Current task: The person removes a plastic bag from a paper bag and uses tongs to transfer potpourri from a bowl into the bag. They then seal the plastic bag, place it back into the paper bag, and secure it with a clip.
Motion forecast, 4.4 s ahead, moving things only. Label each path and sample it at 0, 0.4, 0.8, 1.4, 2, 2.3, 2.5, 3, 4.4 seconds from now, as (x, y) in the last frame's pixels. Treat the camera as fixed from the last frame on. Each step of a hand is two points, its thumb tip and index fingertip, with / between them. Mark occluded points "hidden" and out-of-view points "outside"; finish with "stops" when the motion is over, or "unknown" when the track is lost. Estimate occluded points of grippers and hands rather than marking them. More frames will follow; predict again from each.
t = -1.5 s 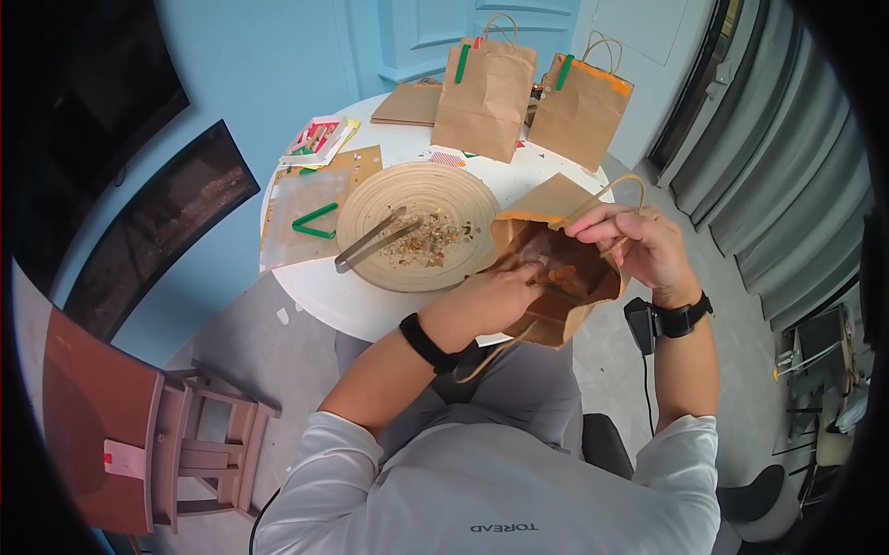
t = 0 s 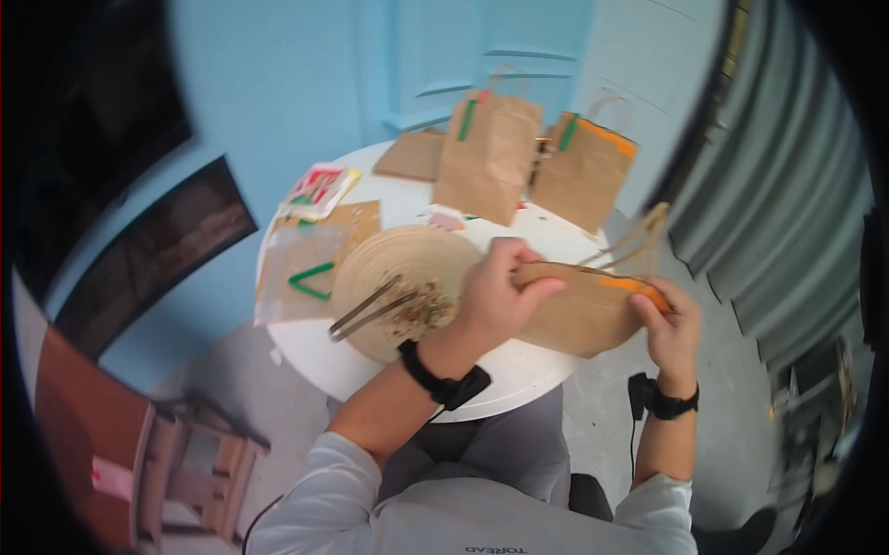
brown paper bag with orange trim: (581, 308) (575, 303) (576, 297) (580, 299) (600, 309) (601, 310) (596, 304) (599, 296) (589, 201)
green sealing clip: (308, 282) (308, 282) (313, 283) (463, 213) (595, 285) (578, 276) (585, 271) (613, 273) (577, 170)
left hand: (557, 289)/(534, 259) (318, 296)/(310, 283) (299, 296)/(300, 289) (439, 226)/(449, 214) (569, 291)/(604, 270) (561, 281)/(594, 206) (570, 279)/(599, 201) (587, 293)/(597, 223) (574, 158)/(575, 155)
right hand: (636, 301)/(640, 279) (652, 295)/(657, 279) (636, 287)/(642, 274) (632, 287)/(631, 275) (631, 290)/(629, 278) (632, 288)/(630, 276) (634, 286)/(633, 273) (658, 286)/(661, 272) (590, 258)/(597, 246)

